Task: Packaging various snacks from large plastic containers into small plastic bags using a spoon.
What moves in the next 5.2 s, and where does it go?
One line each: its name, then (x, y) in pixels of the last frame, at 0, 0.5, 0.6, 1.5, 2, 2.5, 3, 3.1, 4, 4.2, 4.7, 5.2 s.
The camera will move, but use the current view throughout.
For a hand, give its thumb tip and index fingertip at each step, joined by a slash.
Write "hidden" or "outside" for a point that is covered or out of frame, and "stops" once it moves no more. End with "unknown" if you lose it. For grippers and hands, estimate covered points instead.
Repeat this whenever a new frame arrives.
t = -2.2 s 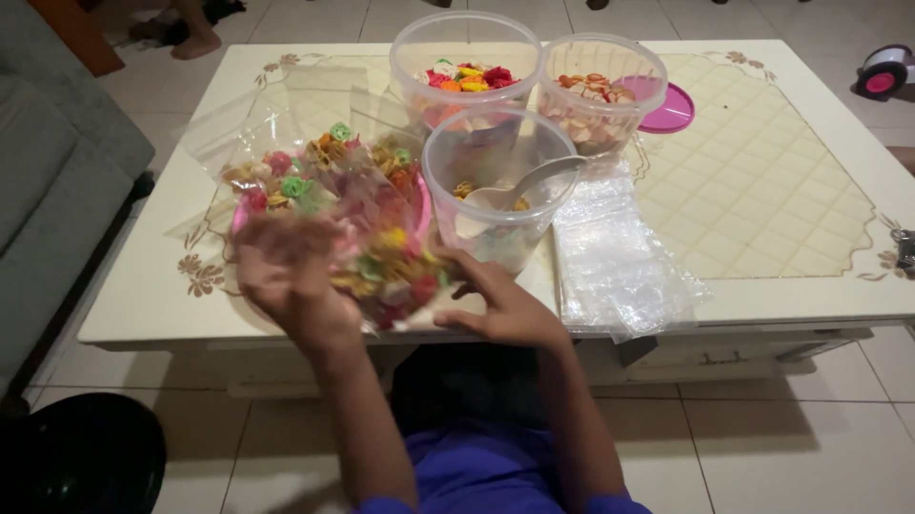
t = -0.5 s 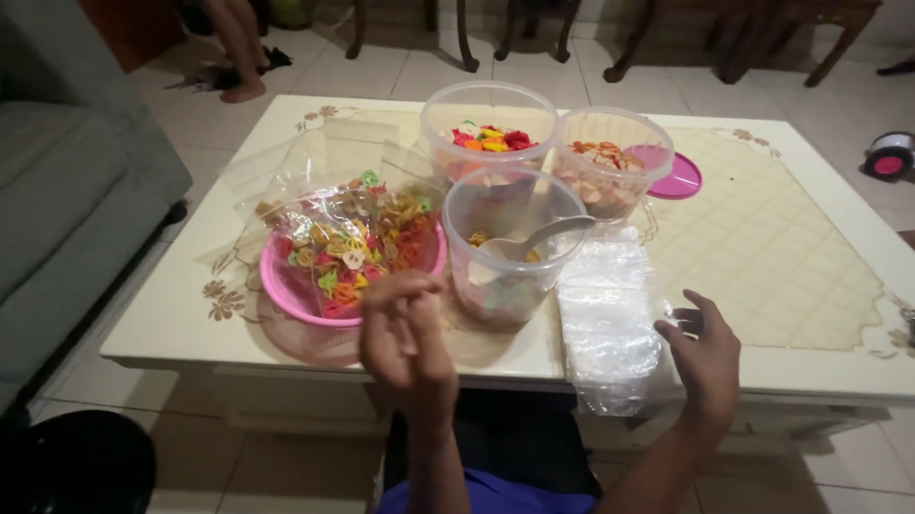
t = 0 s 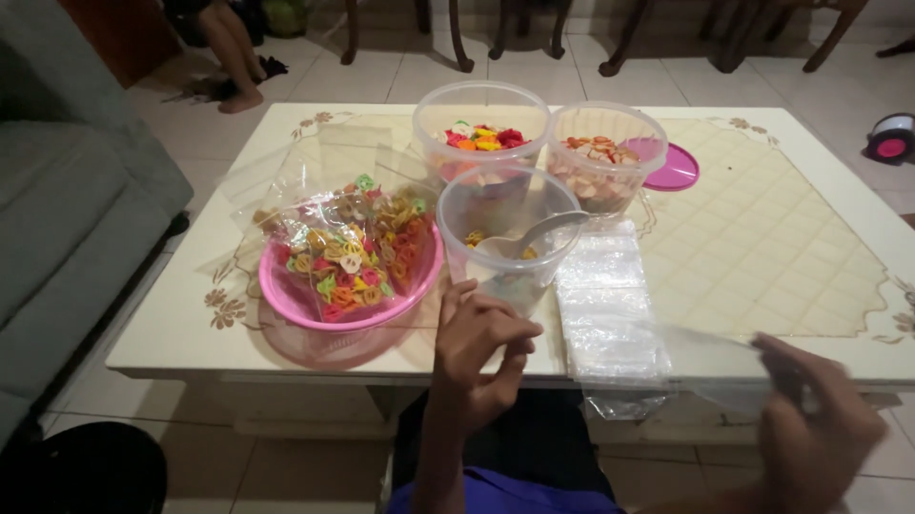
small clear zip bag: (708, 366) (676, 365) (674, 358) (633, 389) (580, 395) (604, 443) (648, 421) (648, 429) (591, 427) (556, 436) (490, 365) (444, 351)
left hand: (526, 337)/(536, 331) (592, 344)/(608, 326) (603, 340)/(609, 325) (570, 338)/(568, 344) (518, 361)/(545, 338) (532, 361)/(532, 375) (542, 396)/(568, 361) (565, 421)/(581, 400) (565, 371)/(573, 289) (566, 385)/(618, 321) (540, 361)/(500, 290) (444, 328)/(389, 261)
right hand: (777, 379)/(766, 339) (743, 378)/(748, 352) (741, 379)/(746, 349) (670, 366)/(672, 339) (644, 388)/(610, 315) (686, 346)/(632, 340) (615, 343)/(561, 319) (589, 351)/(563, 337) (696, 329)/(698, 347) (669, 360)/(640, 359) (638, 272)/(635, 262) (562, 228)/(544, 230)

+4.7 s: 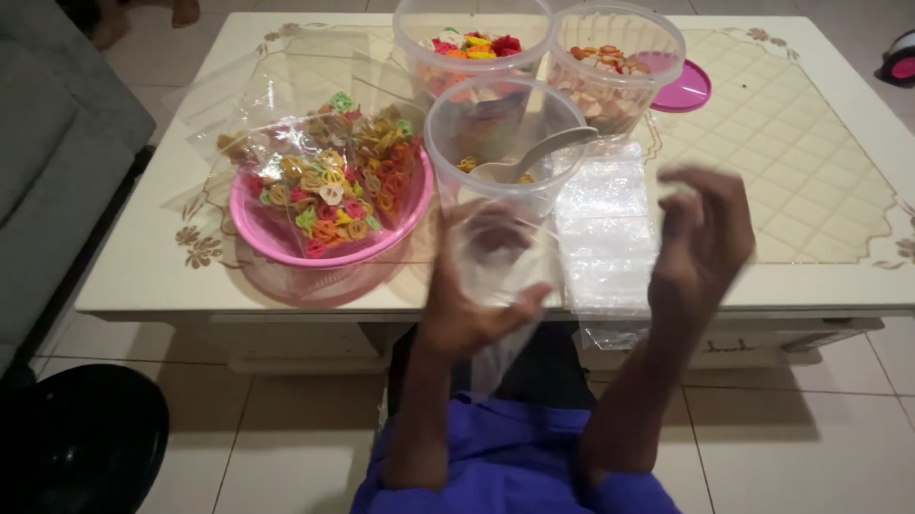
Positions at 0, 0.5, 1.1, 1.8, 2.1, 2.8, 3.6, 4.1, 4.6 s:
small clear zip bag: (497, 293) (449, 279) (456, 258) (447, 254) (451, 256) (460, 260) (476, 277) (482, 289) (511, 313)
white plastic spoon: (529, 158) (525, 161) (511, 149) (538, 118) (537, 121) (505, 166) stops
left hand: (551, 288)/(509, 212) (450, 253)/(384, 180) (395, 203)/(399, 211) (388, 201)/(385, 211) (408, 205)/(403, 209) (395, 205)/(387, 189) (508, 298)/(436, 172) (468, 353)/(465, 178) (501, 370)/(524, 177)
right hand: (664, 190)/(663, 177) (573, 147)/(552, 150) (563, 116)/(544, 128) (647, 111)/(623, 119) (653, 116)/(624, 121) (505, 240)/(490, 224) (509, 291)/(496, 240) (491, 265)/(488, 254) (517, 218)/(522, 248)

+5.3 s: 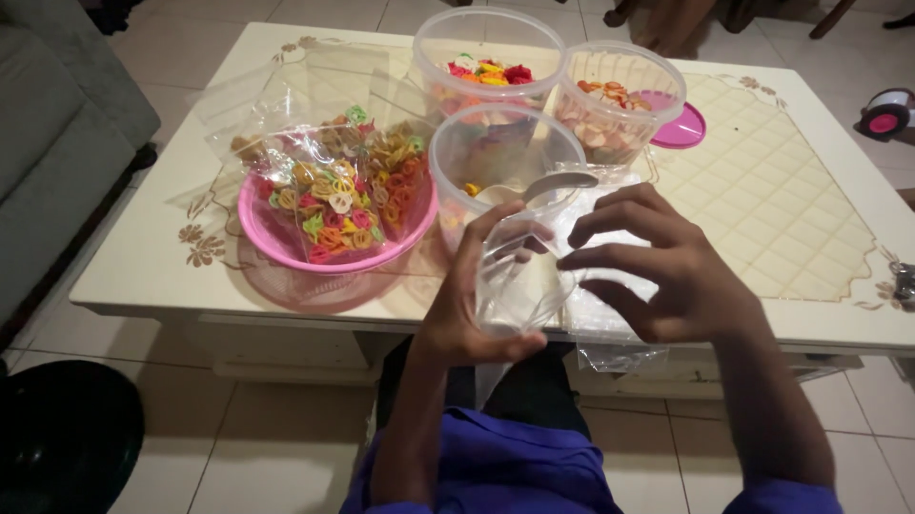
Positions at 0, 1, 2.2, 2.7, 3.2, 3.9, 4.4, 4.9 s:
small clear zip bag: (515, 293) (436, 256) (454, 246) (441, 237) (451, 243) (451, 248) (432, 251) (460, 251)
white plastic spoon: (529, 191) (507, 196) (520, 156) (546, 115) (512, 180) (526, 129) (495, 192) (518, 162)
left hand: (542, 339)/(518, 207) (463, 245)/(412, 201) (488, 230)/(411, 181) (464, 221)/(408, 187) (487, 239)/(422, 182) (488, 237)/(410, 175) (465, 237)/(410, 191) (493, 243)/(427, 185)
right hand: (577, 284)/(561, 267) (551, 176)/(524, 178) (592, 167)/(581, 164) (604, 139)/(604, 141) (555, 155)/(534, 154) (598, 143)/(582, 135) (528, 174)/(524, 182) (565, 144)/(568, 157)

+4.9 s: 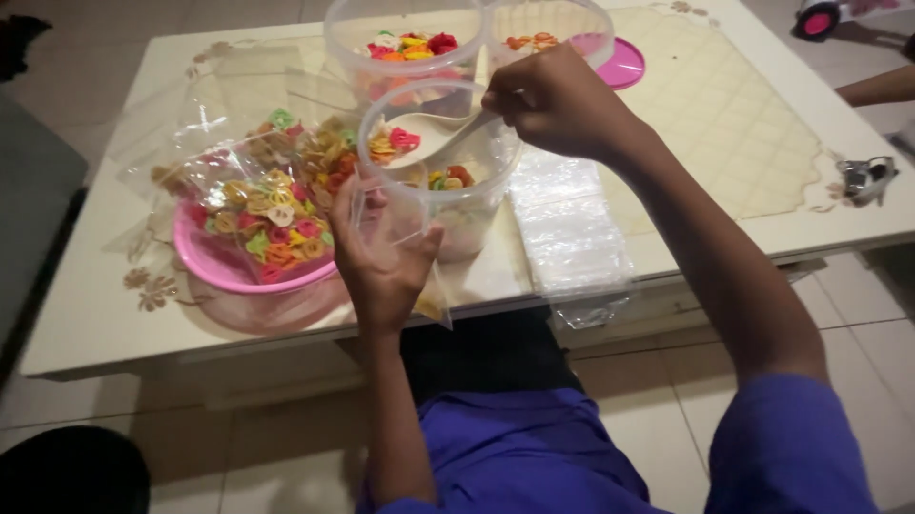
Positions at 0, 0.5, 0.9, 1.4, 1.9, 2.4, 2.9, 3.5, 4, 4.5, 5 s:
small clear zip bag: (405, 240) (401, 238) (396, 229) (396, 233) (386, 234) (381, 234) (391, 232) (394, 231) (403, 228) (378, 232) (375, 236)
white plastic spoon: (446, 134) (457, 109) (468, 126) (450, 92) (456, 105) (432, 127) (459, 118) (457, 128) (437, 70) (441, 164) (456, 102)
left hand: (437, 224)/(354, 179) (437, 223)/(337, 177) (436, 220)/(333, 177) (438, 220)/(334, 176) (418, 213)/(334, 179) (427, 227)/(302, 183) (437, 221)/(321, 174) (437, 218)/(323, 173) (446, 216)/(327, 170) (404, 210)/(333, 183) (409, 217)/(312, 182)
right hand: (490, 106)/(497, 119) (516, 92)/(513, 103) (535, 107)/(520, 112) (530, 83)/(524, 89) (502, 95)/(493, 102) (489, 97)/(479, 109) (514, 95)/(527, 108) (517, 104)/(548, 119) (524, 68)/(526, 78) (455, 141)/(473, 144) (509, 91)/(528, 104)

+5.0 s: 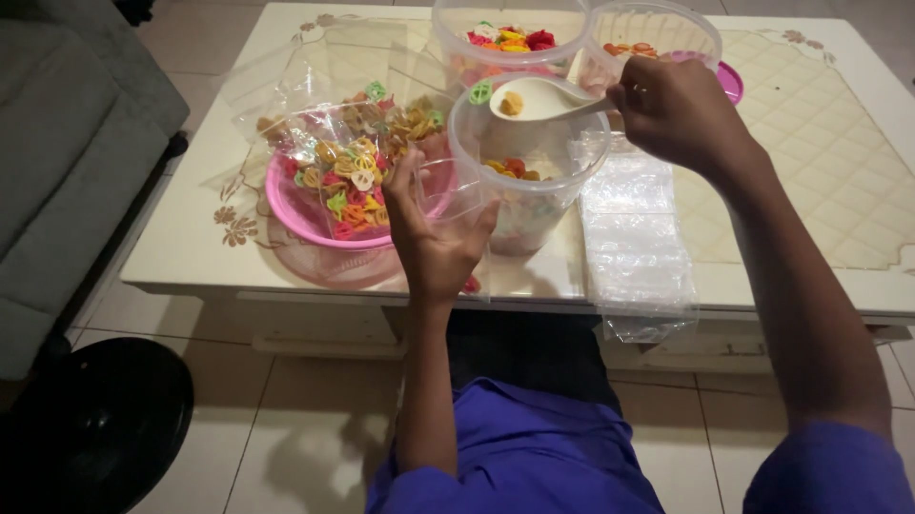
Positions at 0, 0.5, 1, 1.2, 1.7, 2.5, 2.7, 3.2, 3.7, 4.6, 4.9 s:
white plastic spoon: (555, 100) (556, 87) (530, 164) (526, 156) (535, 125) (563, 45) (553, 114) (528, 137) (552, 124) (527, 163) (530, 155)
left hand: (493, 202)/(414, 153) (517, 205)/(430, 150) (510, 202)/(420, 151) (506, 204)/(415, 153) (496, 200)/(410, 153) (513, 207)/(417, 159) (509, 204)/(416, 157) (494, 203)/(398, 156) (494, 201)/(399, 157) (502, 205)/(410, 157) (494, 202)/(403, 159)
right hand: (611, 97)/(628, 112) (643, 110)/(649, 102) (562, 142)/(571, 152) (549, 136)/(553, 144) (586, 111)/(603, 125) (636, 65)/(646, 81) (603, 111)/(598, 113) (591, 134)/(589, 137) (616, 117)/(637, 136) (552, 144)/(568, 153) (568, 139)/(566, 144)

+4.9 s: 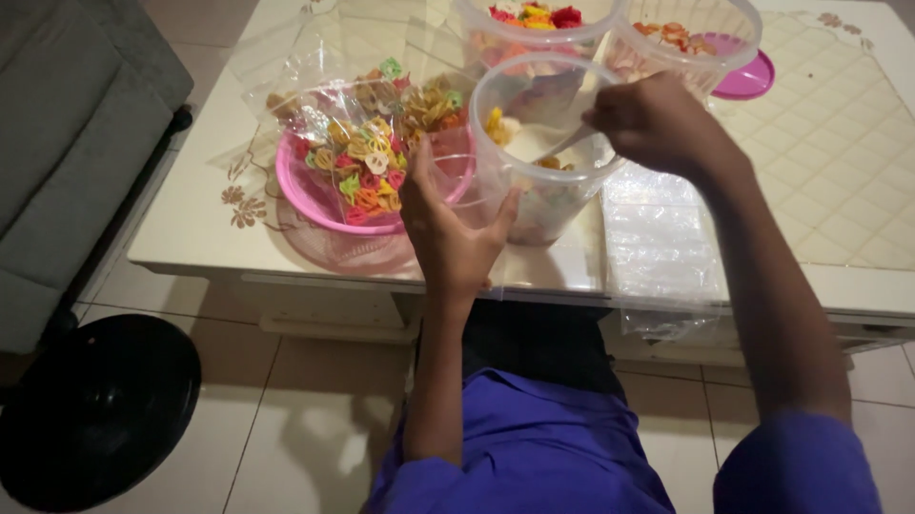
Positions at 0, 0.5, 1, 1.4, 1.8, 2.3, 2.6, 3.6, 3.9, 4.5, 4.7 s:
small clear zip bag: (473, 197) (470, 203) (477, 203) (494, 203) (499, 205) (487, 203) (477, 195) stops
white plastic spoon: (555, 143) (566, 126) (587, 97) (601, 80) (585, 68) (540, 152) (569, 118) (559, 154) (557, 147) (587, 117) (592, 81)
left hand: (517, 193)/(424, 145) (513, 191)/(420, 143) (518, 191)/(430, 143) (538, 197)/(443, 144) (542, 197)/(442, 144) (531, 193)/(438, 146) (521, 190)/(426, 142) (525, 187)/(435, 139) stops
right hand: (596, 127)/(594, 133) (624, 106)/(635, 127) (644, 96)/(663, 121) (664, 86)/(682, 111) (666, 81)/(682, 116) (557, 123)/(571, 135) (634, 87)/(650, 125) (588, 134)/(583, 136) (585, 121)/(588, 123) (651, 110)/(650, 109) (655, 91)/(665, 94)

